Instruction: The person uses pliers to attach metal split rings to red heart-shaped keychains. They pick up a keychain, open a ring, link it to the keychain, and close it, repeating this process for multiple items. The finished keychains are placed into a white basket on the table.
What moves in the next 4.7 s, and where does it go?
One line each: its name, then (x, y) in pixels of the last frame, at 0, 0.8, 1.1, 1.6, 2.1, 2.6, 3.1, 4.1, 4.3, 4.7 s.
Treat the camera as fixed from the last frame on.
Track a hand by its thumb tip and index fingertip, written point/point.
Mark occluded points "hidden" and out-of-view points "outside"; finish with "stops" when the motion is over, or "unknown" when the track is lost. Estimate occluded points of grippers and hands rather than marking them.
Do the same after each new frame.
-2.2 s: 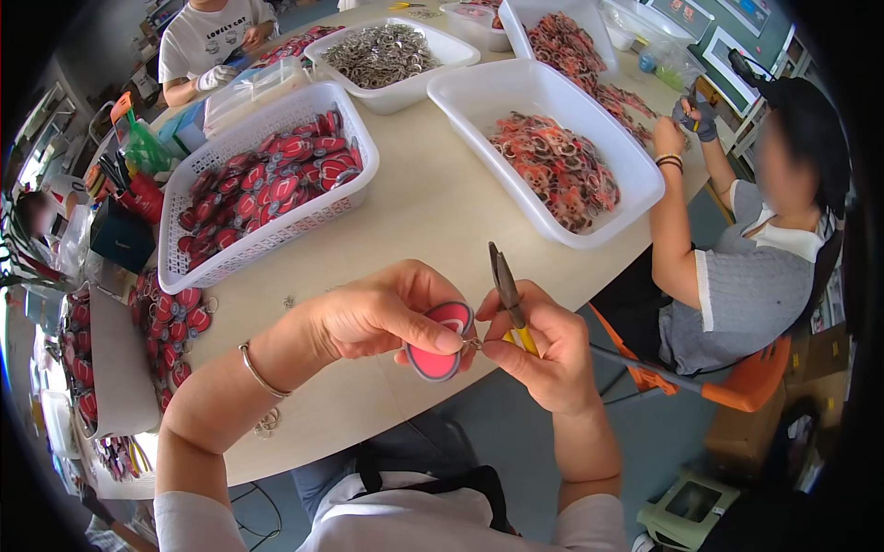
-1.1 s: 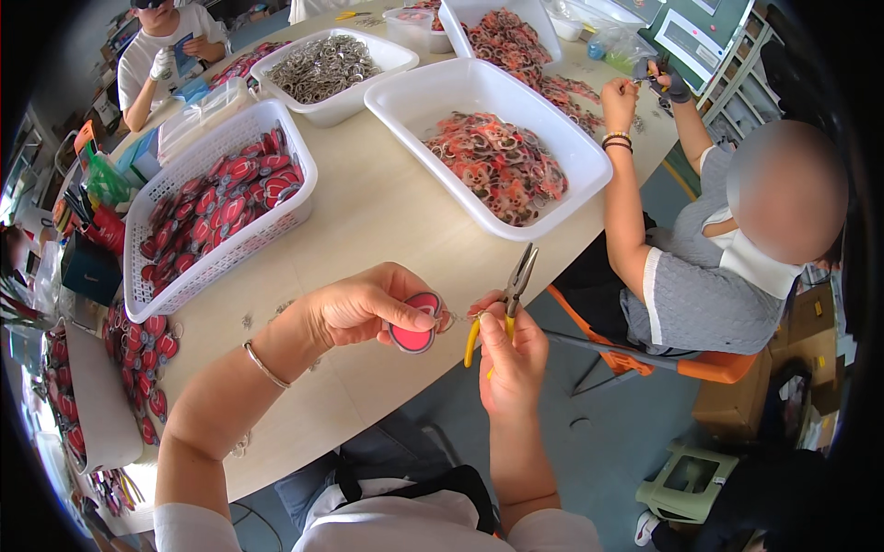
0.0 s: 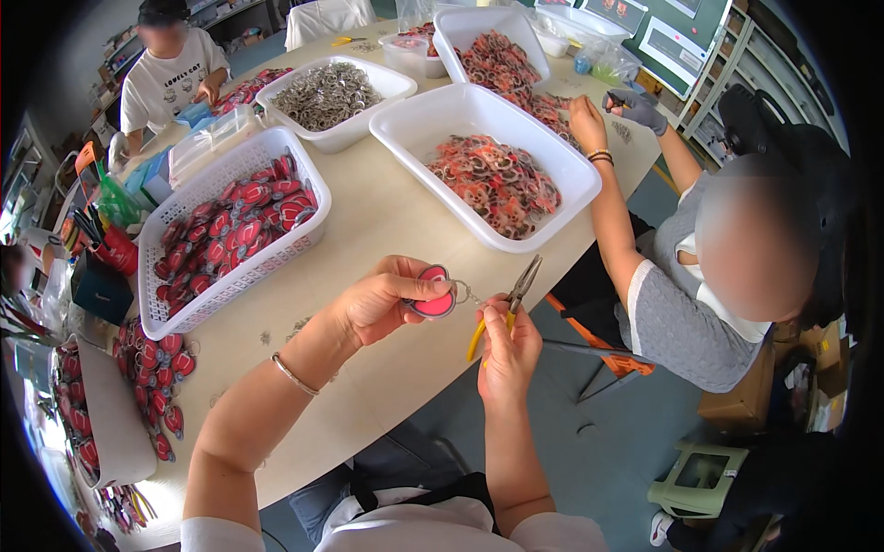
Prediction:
yellow-handled pliers: (514, 302) (516, 305) (519, 308) (515, 305) (512, 299) (509, 285) (491, 258) (499, 230) (495, 222) (451, 269)
red heart-shaped charm: (432, 293) (428, 318) (428, 320) (424, 316) (415, 320) (387, 335) (340, 351) (312, 359) stops
metal split ring with short chain: (461, 293) (457, 314) (456, 317) (455, 312) (492, 302) hidden hidden hidden hidden hidden
left hand: (450, 282)/(447, 290) (448, 315)/(447, 318) (444, 321)/(448, 321) (440, 313)/(447, 313) (434, 322)/(439, 320) (401, 340)/(426, 325) (347, 355)/(351, 359) (319, 363)/(325, 366) stops
right hand: (488, 309)/(489, 309) (485, 321)/(489, 318) (491, 323)/(494, 318) (490, 320)/(490, 317) (491, 307)/(492, 305) (494, 289)/(487, 288) (479, 270)/(466, 269) (489, 227)/(479, 228) (485, 221)/(473, 222) (430, 272)/(428, 275)

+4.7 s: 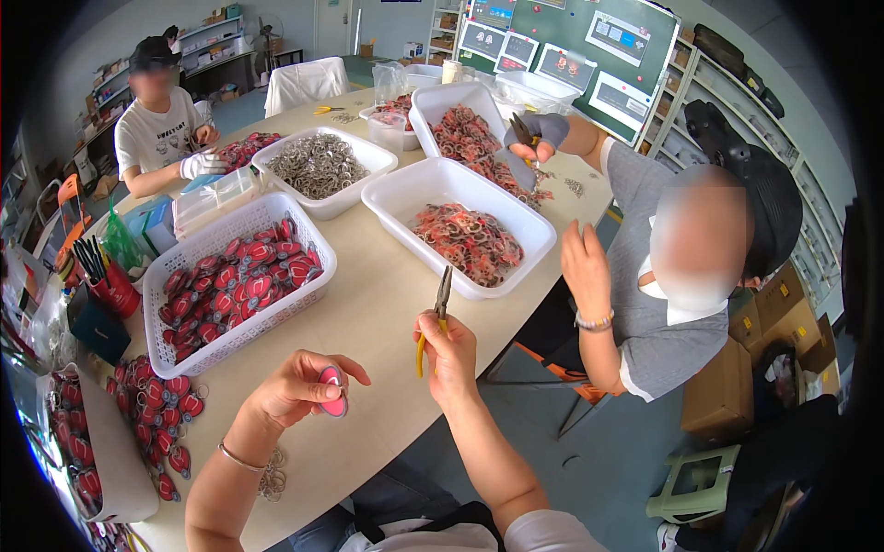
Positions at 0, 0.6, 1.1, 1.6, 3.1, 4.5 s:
yellow-handled pliers: (439, 315) (427, 340) (428, 342) (427, 343) (432, 345) (273, 426)
red heart-shaped charm: (333, 391) (334, 391) (343, 391) (340, 391) (322, 392) (205, 458)
left hand: (341, 392)/(342, 396) (339, 394)/(342, 397) (349, 392)/(350, 394) (345, 393)/(346, 398) (327, 394)/(328, 397) (214, 453)/(212, 449)
right hand: (423, 317)/(421, 321) (410, 341)/(409, 344) (411, 345)/(409, 349) (411, 348)/(408, 350) (420, 351)/(416, 354) (289, 437)/(286, 428)

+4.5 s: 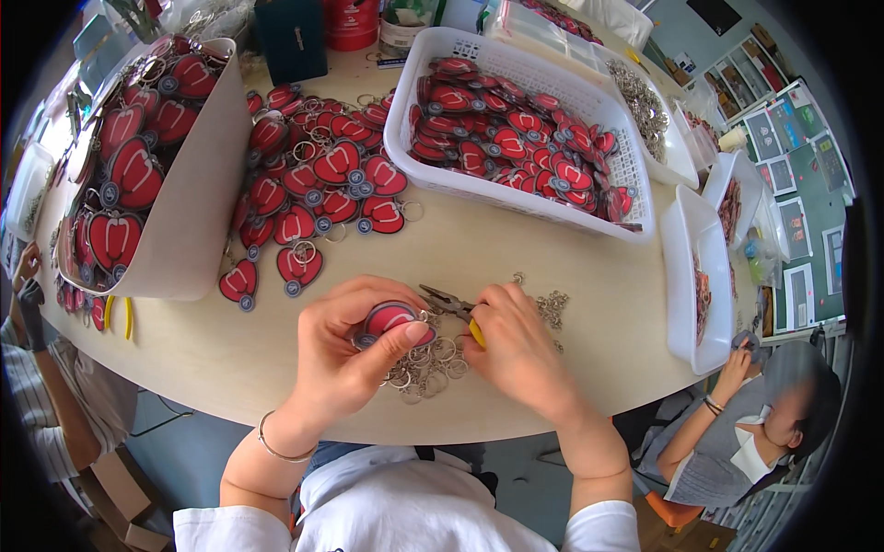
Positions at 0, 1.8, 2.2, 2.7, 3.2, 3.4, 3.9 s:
yellow-handled pliers: (463, 312) hidden (525, 284) (532, 366) (530, 395) (529, 398) (525, 405)
red heart-shaped charm: (395, 324) (435, 355) (433, 355) (427, 371) (439, 384) (441, 385) (434, 383)
metal split ring with short chain: hidden (500, 334) (498, 336) (442, 342) (460, 386) (461, 392) (457, 395)
left hand: (425, 332)/(419, 319) (463, 368)/(458, 349) (460, 367)/(455, 348) (413, 368)/(430, 351) (433, 384)/(447, 380) (439, 384)/(449, 382) (427, 382)/(443, 384)

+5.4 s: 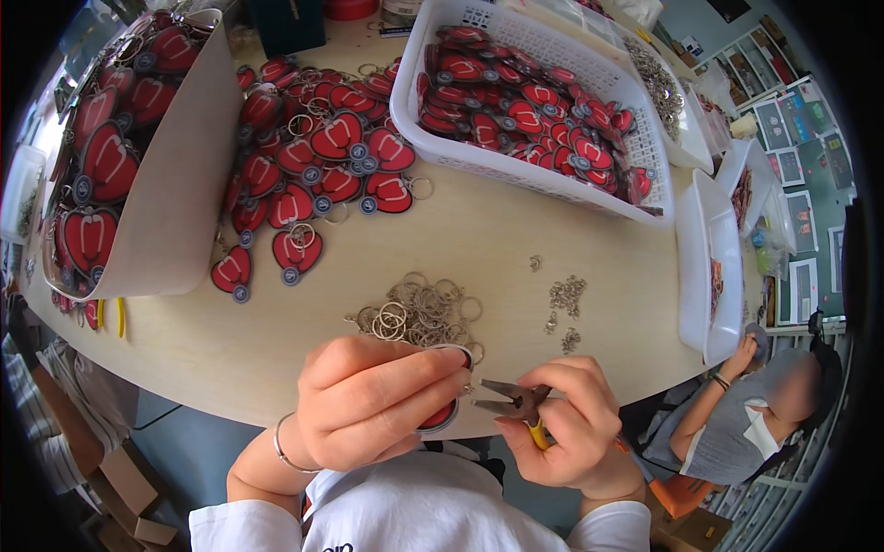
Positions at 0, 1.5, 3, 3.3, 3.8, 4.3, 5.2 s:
yellow-handled pliers: (528, 404) (596, 298) (529, 249) (565, 280) (601, 413) (574, 361) (552, 335)
metal split ring with short chain: hidden hidden hidden hidden hidden (683, 309) (660, 279)
red heart-shaped charm: hidden hidden (440, 301) (453, 312) (610, 352) hidden hidden
left hand: (426, 395)/(454, 370) (518, 137)/(496, 107) (447, 296)/(446, 284) (463, 309)/(479, 283) (632, 352)/(624, 349) (665, 307)/(689, 308) (662, 260)/(670, 263)
right hand: (497, 417)/(538, 418) (573, 299)/(580, 299) (523, 268)/(536, 264) (546, 294)/(555, 294) (584, 402)/(591, 405) (563, 368)/(576, 372) (543, 348)/(553, 349)

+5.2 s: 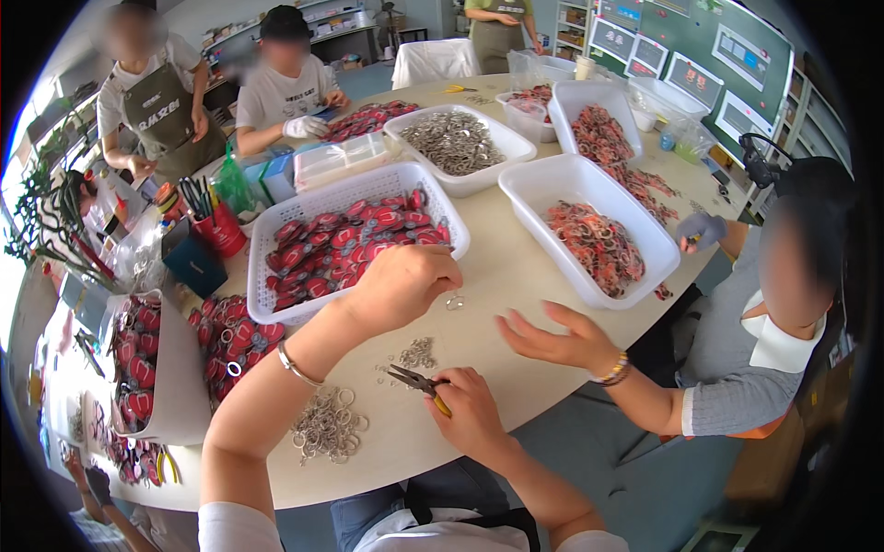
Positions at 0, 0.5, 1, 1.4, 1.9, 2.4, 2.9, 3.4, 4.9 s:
yellow-handled pliers: (430, 388) (401, 358) (371, 382) (378, 359) (335, 335) (351, 335) (345, 349) (336, 355) (305, 387)
metal split ring with short chain: (454, 299) (367, 323) (317, 355) (303, 362) (309, 354) (326, 351) (328, 376) (318, 380) (291, 423)
red heart-shaped charm: hidden (299, 356) (274, 354) (275, 358) (279, 367) (283, 376) (298, 375) (295, 378) (278, 426)
left hand: (445, 286)/(453, 283) (324, 342)/(331, 338) (278, 336)/(282, 332) (279, 338)/(284, 333) (299, 351)/(300, 348) (285, 342)/(288, 325) (305, 379)/(293, 345) (308, 388)/(294, 367) (293, 421)/(277, 425)
right hand: (428, 401)/(437, 397) (379, 373)/(381, 365) (369, 402)/(372, 394) (360, 377)/(365, 369) (322, 354)/(327, 347) (330, 355)/(333, 348) (329, 370)/(333, 367) (320, 381)/(327, 373) (293, 416)/(298, 412)

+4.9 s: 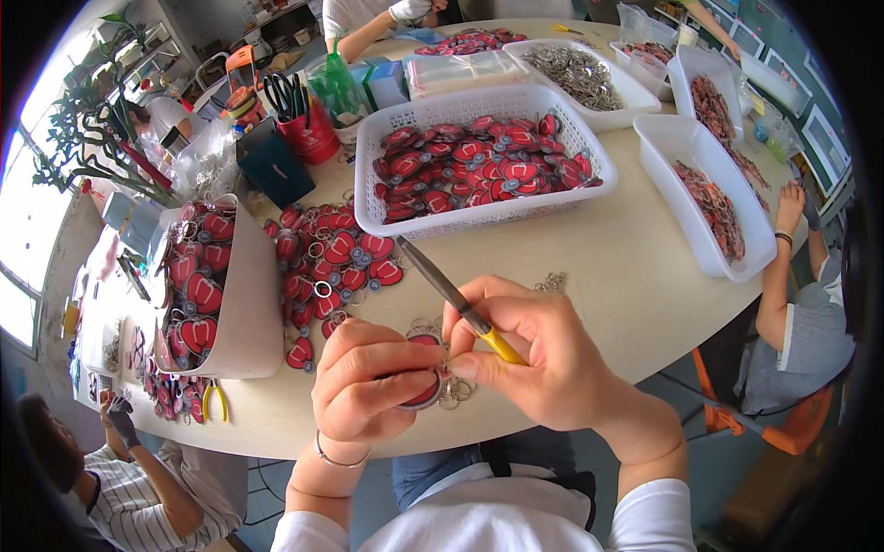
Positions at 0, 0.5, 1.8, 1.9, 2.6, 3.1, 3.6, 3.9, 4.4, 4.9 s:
yellow-handled pliers: (474, 320) (450, 334) (471, 322) (462, 332) (460, 317) (462, 318) (458, 331) (470, 298) (454, 301) (451, 299)
metal split ring with short chain: (446, 368) (438, 389) (440, 349) (440, 349) (437, 349) (434, 350) (439, 348) (442, 348) (432, 350) (431, 348)
red heart-shaped charm: (418, 373) (407, 384) (395, 357) (392, 365) (399, 358) (394, 361) (388, 373) (390, 342) (398, 354) (395, 352)
left hand: (434, 364)/(427, 372) (434, 374)/(414, 367) (432, 356)/(423, 349) (431, 360)/(423, 345) (433, 357)/(429, 339) (424, 356)/(422, 345) (422, 363)/(420, 344) (433, 353)/(392, 309) (436, 364)/(402, 335) (431, 363)/(397, 339)
right hand: (452, 360)/(457, 354) (448, 371)/(455, 358) (449, 349)/(466, 340) (460, 354)/(470, 341) (451, 348)/(462, 332) (444, 348)/(458, 335) (459, 349)/(457, 336) (445, 346)/(452, 334) (436, 356)/(439, 341) (436, 356)/(436, 340)

